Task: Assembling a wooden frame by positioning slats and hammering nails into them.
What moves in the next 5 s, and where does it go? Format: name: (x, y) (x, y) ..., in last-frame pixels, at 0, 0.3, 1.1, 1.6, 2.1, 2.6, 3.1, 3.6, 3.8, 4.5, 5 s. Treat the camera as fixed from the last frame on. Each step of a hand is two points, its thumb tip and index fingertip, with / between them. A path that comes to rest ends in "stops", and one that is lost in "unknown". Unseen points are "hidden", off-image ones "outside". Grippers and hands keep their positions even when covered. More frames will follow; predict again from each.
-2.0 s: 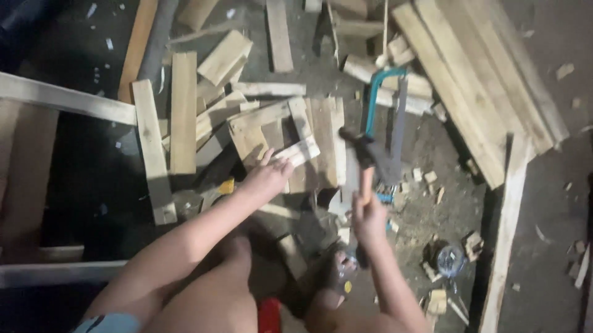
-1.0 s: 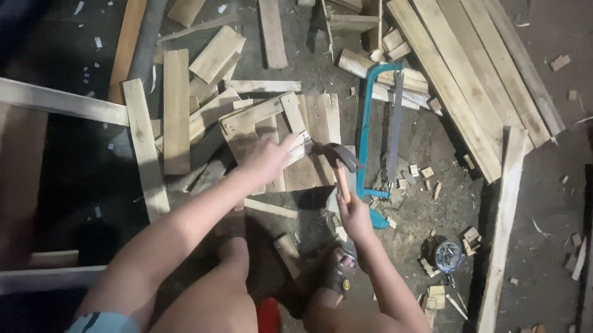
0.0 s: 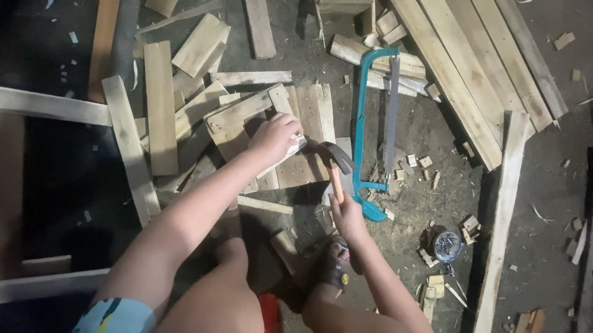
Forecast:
claw hammer with orange and black handle: (336, 178) (339, 178) (340, 172) (329, 170) (335, 170) (345, 166) (351, 165) (361, 177) (326, 170) (342, 172) (328, 170)
left hand: (294, 142)/(299, 134) (279, 156)/(287, 144) (278, 163)/(276, 132) (276, 163)/(267, 129) (275, 161)/(264, 127) (282, 173)/(268, 131) (279, 168)/(266, 130) (278, 168)/(265, 132) (278, 168)/(263, 131) stops
right hand: (328, 197)/(334, 208) (330, 196)/(337, 206) (334, 189)/(341, 174) (324, 191)/(330, 192) (334, 189)/(338, 190) (334, 191)/(337, 196) (339, 189)/(342, 199) (346, 194)/(345, 200) (322, 192)/(327, 196) (329, 186)/(335, 177) (326, 192)/(333, 198)

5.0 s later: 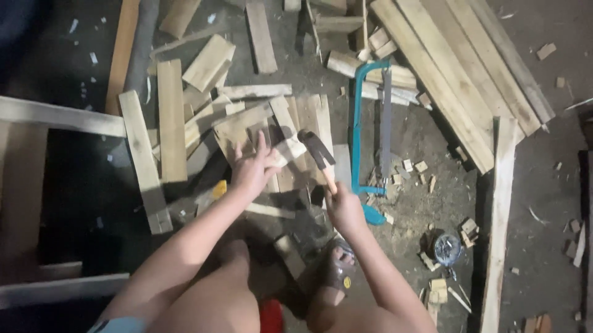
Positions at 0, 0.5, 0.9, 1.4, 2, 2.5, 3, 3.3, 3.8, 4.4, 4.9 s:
claw hammer with orange and black handle: (326, 170) (332, 174) (353, 186) (344, 196) (347, 197) (347, 198) (348, 199) (342, 200) (352, 198) (360, 198) (348, 197)
small square wooden slat frame: (259, 137) (259, 137) (257, 138) (257, 137) (240, 146) (236, 152) (245, 160) (248, 160) (246, 158) (258, 157) (256, 163)
left hand: (279, 168)/(262, 133) (278, 172)/(264, 138) (276, 169)/(263, 132) (262, 184)/(255, 151) (204, 132)/(203, 154) (221, 150)/(219, 149) (238, 178)/(230, 163) (238, 182)/(230, 167) (236, 173)/(227, 160) (256, 192)/(253, 174) (253, 202)/(250, 186)
right hand: (325, 190)/(332, 196) (330, 193)/(337, 200) (345, 200)/(346, 213) (338, 212)/(337, 222) (337, 211)/(338, 221) (338, 212)/(338, 221) (338, 217)/(338, 224) (334, 219)/(337, 226) (341, 216)/(340, 222) (346, 215)/(347, 224) (340, 217)/(342, 223)

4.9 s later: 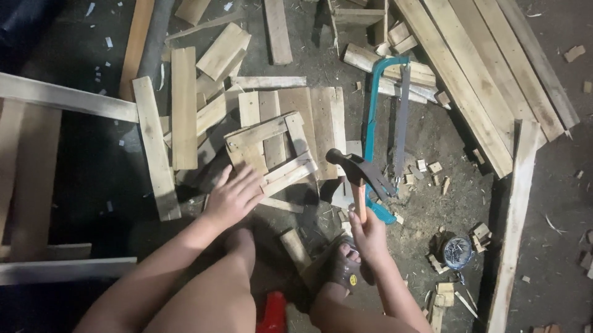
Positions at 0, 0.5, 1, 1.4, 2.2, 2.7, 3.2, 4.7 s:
left hand: (264, 195)/(263, 178) (275, 189)/(258, 162) (291, 182)/(277, 159) stops
right hand: (351, 214)/(352, 221) (354, 212)/(359, 221) (355, 214)/(359, 218) (351, 207)/(353, 201) (348, 210)/(353, 211) (349, 200)/(354, 206) (354, 206)/(353, 204) (353, 198)/(353, 205)

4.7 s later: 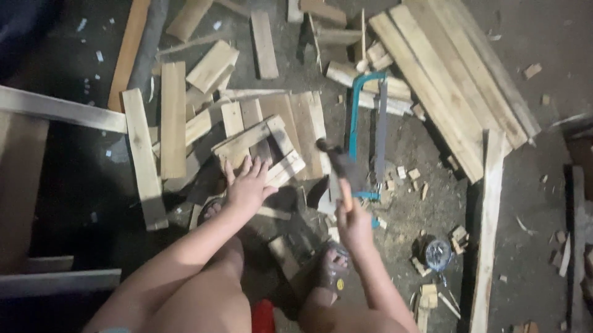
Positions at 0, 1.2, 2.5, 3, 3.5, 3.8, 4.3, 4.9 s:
claw hammer with orange and black handle: (345, 185) (325, 191) (334, 186) (338, 182) (342, 187) (350, 193) (323, 190) (323, 189)
left hand: (276, 187)/(266, 163) (294, 167)/(296, 154) (279, 189)/(278, 178) (280, 188)/(282, 177) (278, 188)/(281, 175) (281, 187)/(282, 175) (292, 153)/(298, 146) (294, 153)/(293, 151)
right hand: (336, 198)/(336, 205) (318, 209)/(318, 215) (328, 205)/(331, 213) (332, 194)/(336, 198) (335, 205)/(336, 196) (340, 209)/(347, 193) (318, 206)/(322, 216) (319, 207)/(322, 214)

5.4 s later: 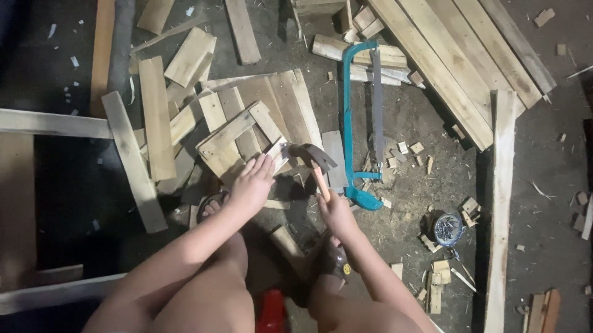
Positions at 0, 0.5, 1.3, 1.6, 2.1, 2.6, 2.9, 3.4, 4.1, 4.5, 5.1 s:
claw hammer with orange and black handle: (321, 180) (333, 179) (347, 176) (335, 168) (317, 169) (311, 172) (316, 171) (319, 182) (347, 174) (318, 170) (311, 173)
right hand: (318, 198)/(323, 204) (328, 196)/(332, 195) (335, 192)/(336, 197) (328, 186)/(331, 194) (315, 188)/(319, 194) (314, 188)/(320, 192) (315, 189)/(323, 192) (315, 198)/(323, 200) (336, 192)/(337, 199) (315, 189)/(321, 195) (315, 191)/(322, 196)

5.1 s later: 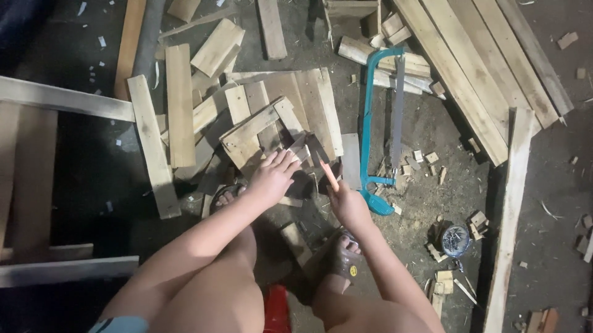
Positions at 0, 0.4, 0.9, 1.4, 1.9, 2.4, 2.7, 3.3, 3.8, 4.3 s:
claw hammer with orange and black handle: (328, 172) (355, 172) (348, 178) (356, 167) (329, 169) (338, 169) (347, 171) (352, 163) (367, 168) (361, 184)
left hand: (291, 182)/(299, 161) (292, 181)/(298, 161) (291, 181)/(296, 161) (291, 179)/(297, 159) (290, 180)/(297, 160) (289, 178)/(297, 159) (289, 178)/(297, 159) (289, 178)/(297, 159) (289, 178)/(296, 159) (277, 197)/(286, 153)
right hand: (331, 190)/(337, 196) (343, 188)/(349, 190) (343, 196)/(343, 178) (347, 186)/(348, 190) (330, 189)/(335, 196) (335, 186)/(339, 193) (339, 187)/(342, 186) (345, 185)/(344, 190) (353, 185)/(352, 195) (351, 198)/(349, 208)

